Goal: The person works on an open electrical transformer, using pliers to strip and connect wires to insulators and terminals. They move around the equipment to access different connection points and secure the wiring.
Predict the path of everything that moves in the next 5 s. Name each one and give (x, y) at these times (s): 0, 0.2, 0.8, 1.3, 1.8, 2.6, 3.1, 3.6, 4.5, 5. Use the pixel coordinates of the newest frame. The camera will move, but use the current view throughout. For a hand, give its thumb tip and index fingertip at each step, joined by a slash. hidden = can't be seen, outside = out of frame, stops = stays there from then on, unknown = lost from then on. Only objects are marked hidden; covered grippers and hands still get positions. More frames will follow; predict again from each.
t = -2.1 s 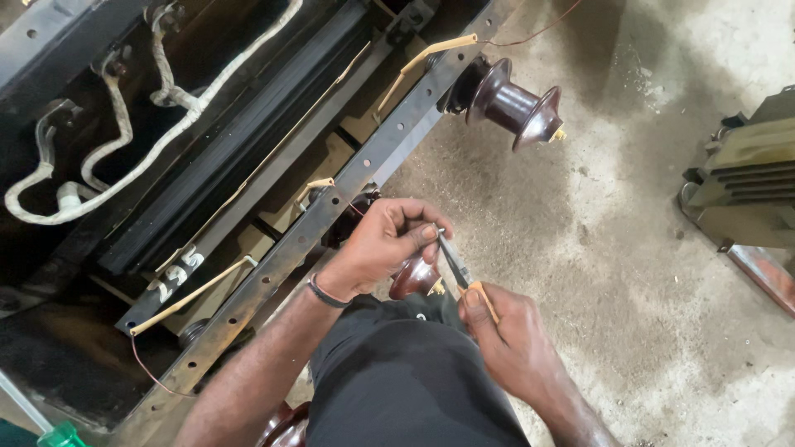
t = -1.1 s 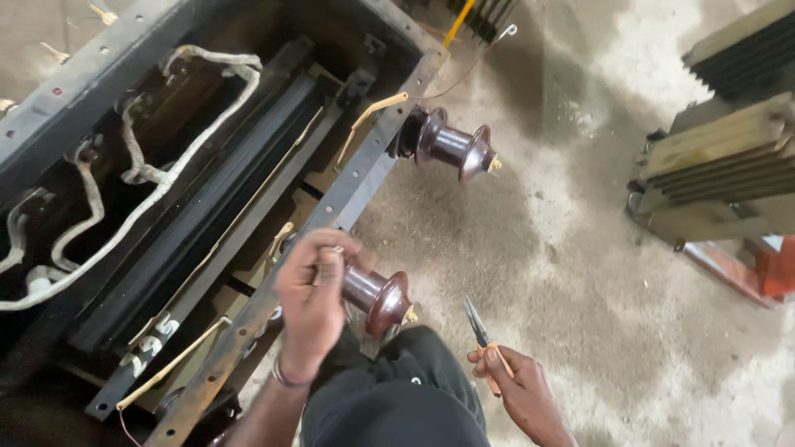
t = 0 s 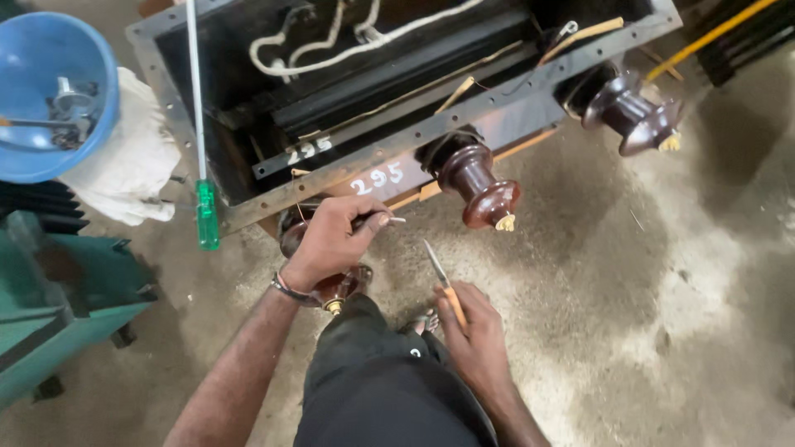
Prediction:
orange-handled needle-nose pliers: (447, 288) (419, 267) (357, 267) (362, 283) (351, 281) (338, 289) (337, 293) (348, 289) (333, 288) (336, 277)
copper lead wire with paper sleeve: (301, 211) (304, 210) (280, 200) (290, 205) (293, 208) (287, 209) (290, 210) stops
left hand: (387, 222)/(389, 215) (378, 221)/(386, 217) (339, 220)/(353, 217) (344, 232)/(357, 232) (332, 240)/(346, 241) (321, 229)/(339, 225) (321, 236)/(341, 235) (335, 234)/(349, 236) (330, 229)/(342, 234) (320, 220)/(338, 224)
right hand: (443, 300)/(439, 291) (411, 282)/(408, 278) (340, 269)/(348, 276) (364, 296)/(344, 316) (353, 295)/(333, 316) (326, 295)/(327, 298) (341, 306)/(319, 323) (337, 298)/(338, 316) (344, 298)/(314, 319) (336, 285)/(316, 312)

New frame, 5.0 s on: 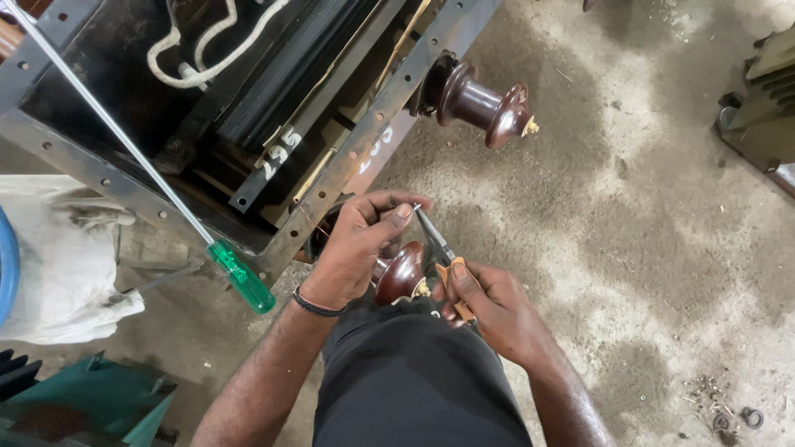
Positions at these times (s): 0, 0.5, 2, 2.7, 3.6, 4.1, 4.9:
orange-handled needle-nose pliers: (447, 257) (449, 265) (503, 271) (568, 279) (602, 261) (573, 276) (537, 244)
copper lead wire with paper sleeve: (316, 226) (318, 225) (299, 208) (357, 192) stops
brass terminal stud: (421, 289) (421, 289) (421, 289) (421, 289) (468, 303) (494, 311) (502, 281)
left hand: (411, 210)/(427, 205) (414, 217)/(423, 214) (398, 237)/(399, 241) (418, 315)/(441, 293) (433, 307)/(434, 292) (525, 315)/(514, 309) (501, 303)/(487, 283)
right hand: (457, 265)/(447, 300) (452, 275)/(449, 309) (505, 284)/(490, 297) (572, 284)/(568, 282) (581, 270)/(575, 266) (550, 291)/(544, 283) (518, 272)/(511, 264)

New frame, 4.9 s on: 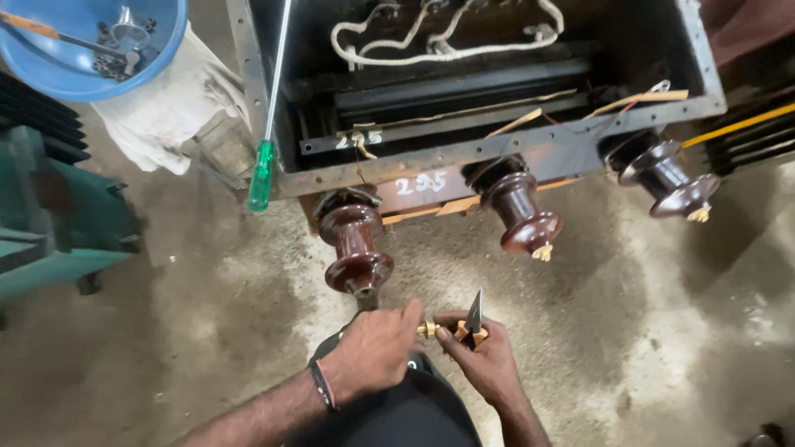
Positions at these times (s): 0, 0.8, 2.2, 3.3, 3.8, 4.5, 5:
orange-handled needle-nose pliers: (472, 325) (497, 249) (527, 184) (496, 196) (483, 191) (464, 205) (457, 195)
copper lead wire with paper sleeve: (360, 164) (360, 164) (360, 164) (373, 180) (368, 186) (364, 188) (358, 189)
brass terminal stud: (422, 329) (427, 265) (418, 247) (403, 193) (402, 216) (386, 233) (386, 234)
small brass bolt: hidden hidden (469, 203) (434, 202) (418, 208) (412, 215) hidden
left hand: (407, 342)/(409, 318) (419, 273)/(408, 263) (448, 245)/(411, 226) (423, 187)/(419, 184) (396, 224)/(392, 214) (399, 240)/(379, 210) (394, 249)/(372, 224)
right hand: (441, 334)/(441, 326) (452, 266)/(457, 255) (474, 201)/(479, 194) (441, 206)/(445, 195) (426, 208)/(438, 201) (420, 216)/(427, 211) (413, 223)/(418, 211)

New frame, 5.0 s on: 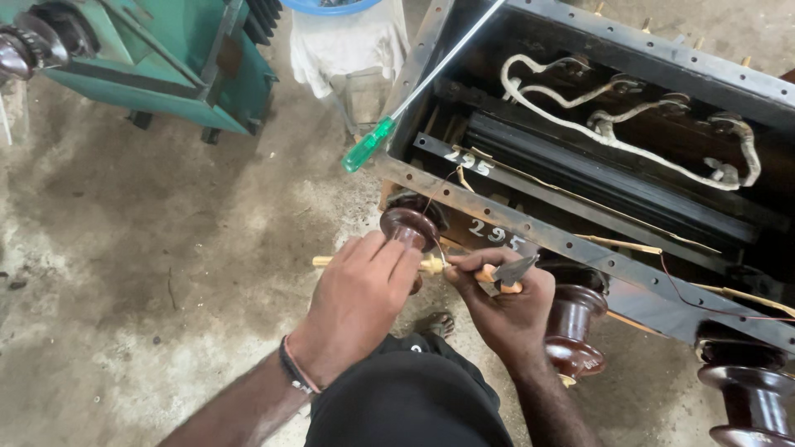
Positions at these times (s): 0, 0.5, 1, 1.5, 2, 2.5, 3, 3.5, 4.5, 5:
orange-handled needle-nose pliers: (506, 274) (505, 267) (500, 265) (493, 269) (478, 275) (473, 297) (452, 285) (456, 311) (445, 282) (448, 313)
copper lead wire with paper sleeve: (426, 209) (430, 207) (427, 208) (420, 207) (419, 211) (425, 219) (432, 219) (424, 218) (442, 225) (432, 217)
brass terminal stud: (420, 264) (419, 270) (415, 279) (416, 280) (406, 275) (419, 287) (417, 288) (409, 287) (416, 288) (407, 285)
left hand: (415, 283)/(411, 250) (408, 283)/(396, 268) (417, 293)/(403, 248) (410, 291)/(403, 273) (402, 291)/(410, 246) (410, 299)/(429, 264) (415, 296)/(432, 262) (390, 293)/(407, 250) (410, 299)/(426, 264) (391, 291)/(410, 252)
right hand: (450, 270)/(462, 263) (449, 273)/(461, 265) (448, 273)/(457, 264) (443, 275)/(452, 265) (472, 274)/(455, 276) (471, 317)/(468, 268) (460, 295)/(450, 252) (457, 330)/(457, 290) (456, 299)/(447, 245) (453, 339)/(450, 301)

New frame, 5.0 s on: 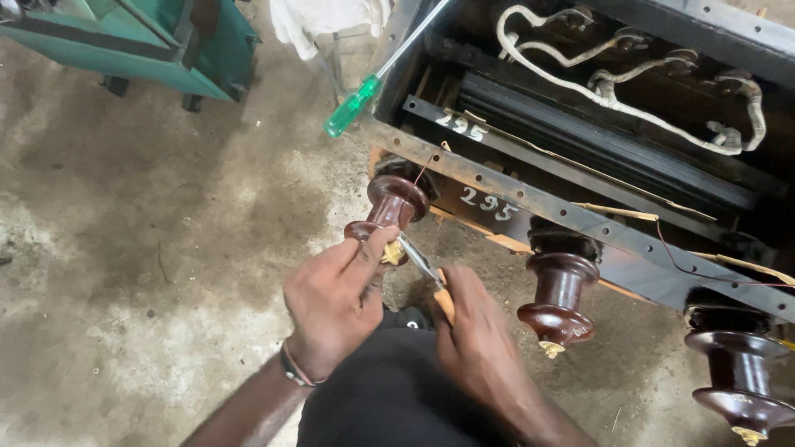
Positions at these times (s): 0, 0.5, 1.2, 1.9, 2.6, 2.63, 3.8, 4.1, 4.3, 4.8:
orange-handled needle-nose pliers: (436, 283) (445, 264) (449, 284) (427, 247) (425, 246) (425, 246) (436, 281) (432, 298) (484, 326) (570, 369)
copper lead wire with paper sleeve: (417, 180) (432, 187) (428, 185) (432, 188) (431, 191) (431, 191) (420, 181) (420, 203) (388, 208) (348, 189)
brass terminal stud: (391, 253) (405, 256) (395, 261) (393, 252) (384, 250) (384, 250) (390, 265) (386, 294) (342, 299) (329, 265)
left hand: (375, 261)/(393, 219) (394, 269)/(417, 228) (378, 262)/(391, 226) (400, 259)/(397, 242) (388, 260)/(394, 242) (387, 261)/(394, 241) (386, 284)/(390, 266) (380, 301)/(382, 284) (351, 302)/(349, 291) (336, 262)/(337, 262)
right hand: (441, 309)/(438, 271) (453, 282)/(438, 220) (456, 315)/(458, 273) (433, 259)/(427, 213) (428, 255)/(425, 221) (428, 256)/(424, 222) (444, 300)/(443, 278) (448, 318)/(443, 289) (484, 340)/(484, 321) (541, 358)/(553, 362)

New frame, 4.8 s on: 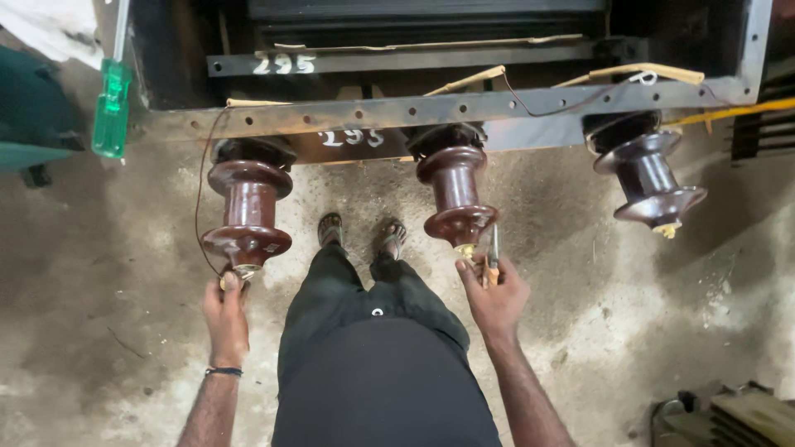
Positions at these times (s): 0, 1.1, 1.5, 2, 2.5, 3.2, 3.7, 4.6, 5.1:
orange-handled needle-nose pliers: (493, 261) (539, 389) (551, 353) (621, 260) (671, 200) (693, 168) (697, 156) (663, 93) (656, 112)
copper lead wire with paper sleeve: (199, 199) (229, 141) stops
copper lead wire with paper sleeve: (537, 114) (537, 114) (537, 114) (537, 114) (537, 114) (537, 114) (537, 114) (534, 89) (533, 106)
brass terminal stud: (230, 282) (266, 229) (278, 211) stops
brass terminal stud: (467, 253) (488, 337) (477, 285) (571, 249) (625, 201) (624, 172) (642, 153) (590, 99) (591, 122)
small brass bolt: hidden hidden hidden hidden hidden (638, 171) (642, 159) (609, 108) (605, 118)
left hand: (231, 277)/(238, 275) (480, 335)/(493, 329) (485, 314)/(494, 303) (560, 250)/(555, 238) (624, 211)/(605, 200) (622, 177)/(586, 183) (645, 152)/(607, 153) (589, 110)/(586, 104) (582, 138)/(578, 115)
right hand: (464, 264)/(477, 261) (502, 365)/(511, 360) (509, 338)/(517, 334) (578, 265)/(579, 251) (624, 216)/(632, 202) (640, 181)/(652, 164) (644, 166)/(654, 150) (618, 115)/(619, 97) (604, 124)/(611, 106)

